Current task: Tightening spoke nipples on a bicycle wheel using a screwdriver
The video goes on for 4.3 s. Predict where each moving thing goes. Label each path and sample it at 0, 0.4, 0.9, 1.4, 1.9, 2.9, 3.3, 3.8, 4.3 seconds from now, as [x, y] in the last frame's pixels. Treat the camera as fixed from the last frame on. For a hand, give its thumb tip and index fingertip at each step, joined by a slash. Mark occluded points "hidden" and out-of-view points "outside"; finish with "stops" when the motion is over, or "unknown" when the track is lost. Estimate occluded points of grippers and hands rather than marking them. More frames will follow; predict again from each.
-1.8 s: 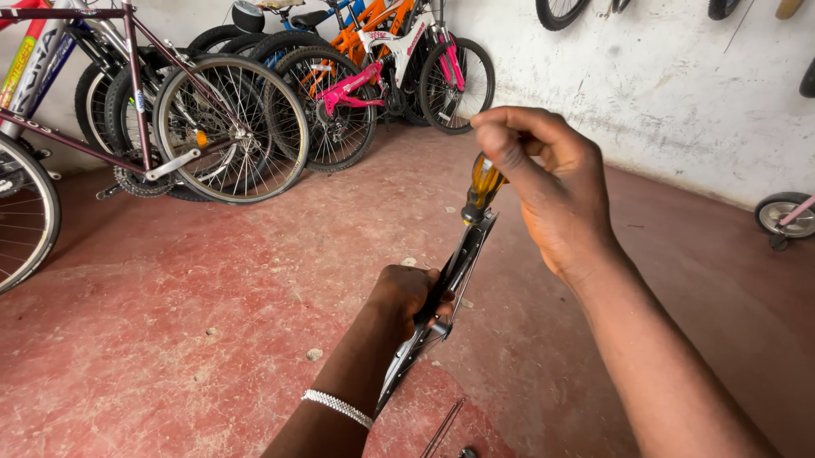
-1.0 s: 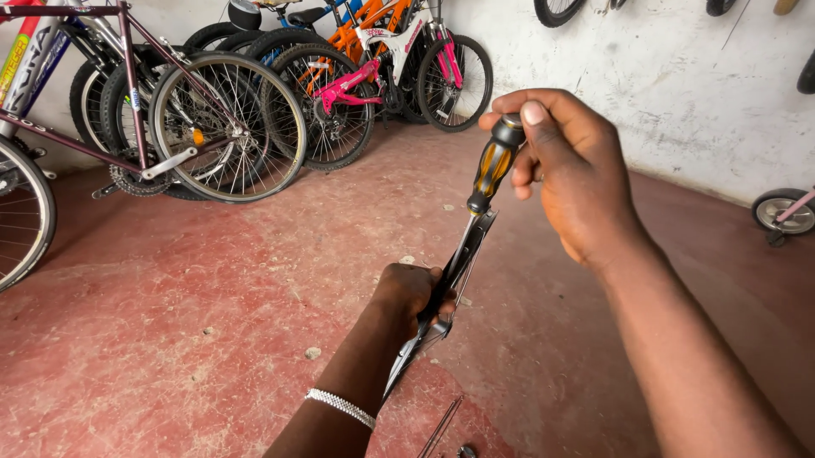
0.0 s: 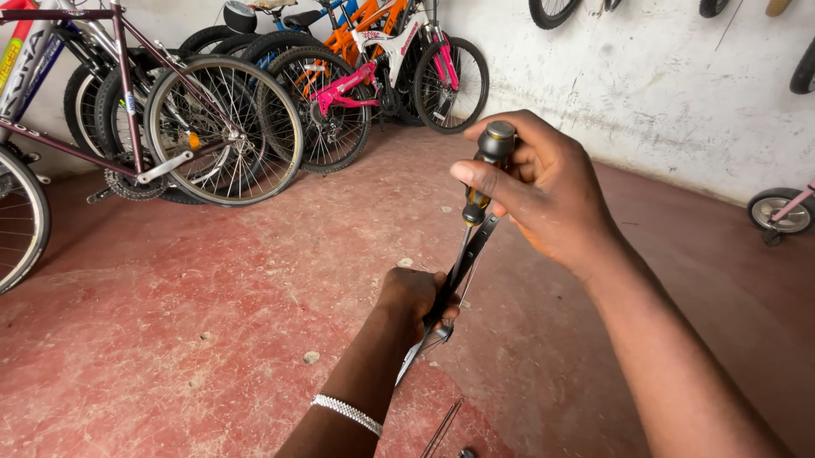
black and amber screwdriver: [474, 211] [463, 208] [464, 208] [486, 196] [495, 184] [490, 191] [483, 196] stops
left hand: [445, 278]/[451, 291] [439, 277]/[446, 288] [441, 274]/[446, 287] [442, 283]/[450, 269] [429, 272]/[432, 277] [425, 275]/[434, 277] [429, 274]/[436, 275] stops
right hand: [461, 177]/[469, 138] [473, 175]/[455, 118] [491, 161]/[455, 124] [481, 182]/[496, 132] [498, 153]/[522, 129] [480, 161]/[517, 136] [466, 184]/[520, 132] [495, 193]/[487, 113] [506, 138]/[519, 74]

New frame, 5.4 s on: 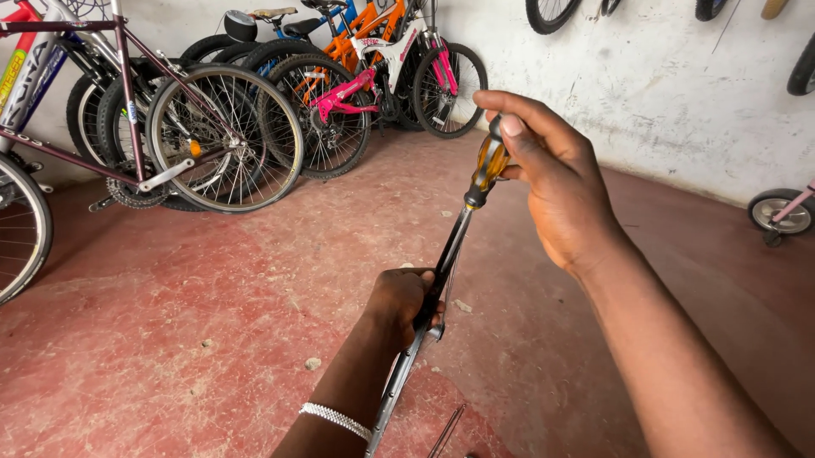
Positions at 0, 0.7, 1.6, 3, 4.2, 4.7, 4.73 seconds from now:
black and amber screwdriver: [475, 197] [479, 201] [478, 198] [481, 190] [468, 199] [441, 203] [440, 203]
black tireless spoked bicycle wheel: [423, 327] [421, 331] [424, 332] [410, 314] [416, 329] stops
left hand: [427, 275]/[442, 276] [428, 274]/[441, 277] [431, 275]/[446, 279] [421, 278]/[414, 291] [423, 272]/[432, 278] stops
right hand: [507, 125]/[478, 104] [514, 129]/[502, 96] [475, 170]/[488, 109] [485, 166]/[512, 143] [451, 175]/[464, 187] [411, 198]/[449, 153] [411, 203]/[441, 151]

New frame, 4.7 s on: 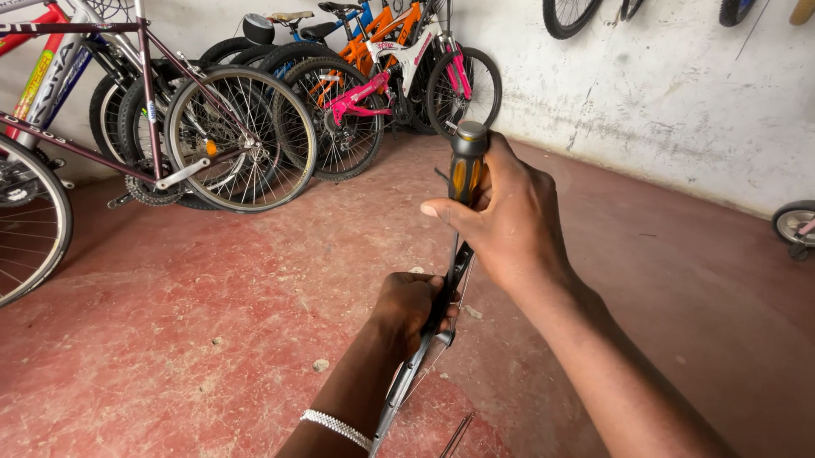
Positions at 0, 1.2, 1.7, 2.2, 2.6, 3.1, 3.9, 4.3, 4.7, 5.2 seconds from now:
black and amber screwdriver: [460, 210] [481, 207] [481, 208] [488, 205] [501, 197] [526, 194] [502, 200] [496, 202] [490, 204] [487, 201]
left hand: [437, 279]/[445, 286] [442, 282]/[452, 286] [445, 278]/[454, 285] [444, 277]/[455, 286] [458, 298]/[467, 282] [449, 278]/[440, 315] [440, 280]/[453, 290] [438, 278]/[448, 284] [438, 275]/[446, 282] [428, 275]/[440, 278]
right hand: [431, 209]/[462, 158] [500, 145]/[500, 109] [511, 137]/[489, 103] [526, 132]/[490, 111] [504, 172]/[526, 91] [539, 164]/[591, 99] [501, 178]/[541, 105] [486, 179]/[537, 113] [497, 191]/[497, 116] [489, 181]/[520, 137]

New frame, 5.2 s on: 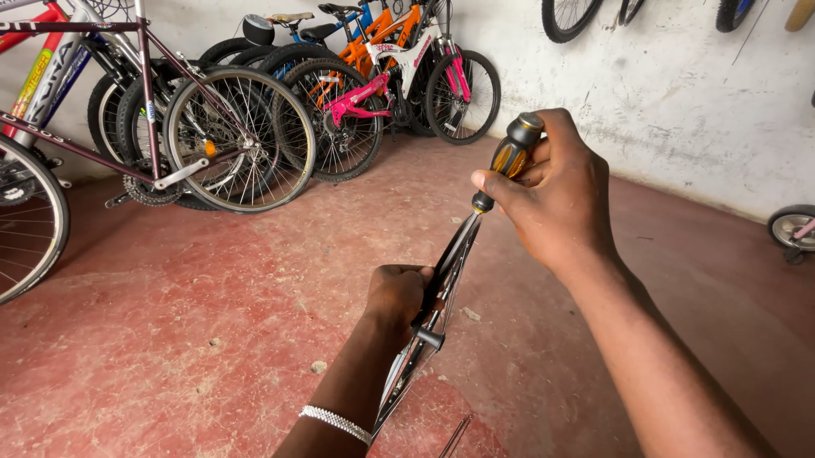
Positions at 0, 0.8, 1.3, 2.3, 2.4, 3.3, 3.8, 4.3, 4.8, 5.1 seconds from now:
black and amber screwdriver: [483, 201] [476, 195] [488, 191] [505, 259] [506, 245] [481, 198] [471, 202] [463, 211] stops
left hand: [425, 275]/[437, 278] [399, 268]/[401, 271] [401, 269]/[402, 274] [407, 269]/[414, 266] [409, 270]/[417, 267] [418, 269]/[426, 264] [418, 271]/[427, 267] [420, 268]/[428, 264] [411, 265]/[417, 269] [411, 262]/[408, 302]
right hand: [485, 181]/[516, 138] [477, 170]/[490, 170] [489, 159]/[503, 169] [503, 226]/[510, 246] [515, 208]/[525, 226] [480, 165]/[485, 172] [462, 176]/[468, 181] [453, 205]/[454, 163] [451, 208]/[458, 159] [464, 204]/[470, 165]

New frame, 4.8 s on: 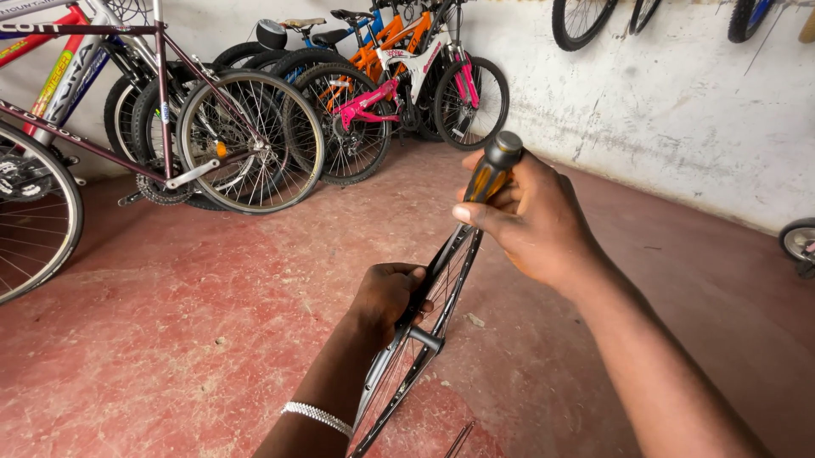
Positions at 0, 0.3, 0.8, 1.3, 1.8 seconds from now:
black and amber screwdriver: [470, 214] [476, 212] [501, 198] [469, 222] [468, 219]
left hand: [419, 271]/[425, 274] [419, 267]/[415, 307] [418, 288]/[414, 307] [422, 300]/[435, 284] [430, 301]/[445, 281]
right hand: [462, 215]/[470, 166] [475, 211]/[482, 172] [510, 183]/[529, 166] [472, 212]/[489, 184] [457, 195]/[471, 189]

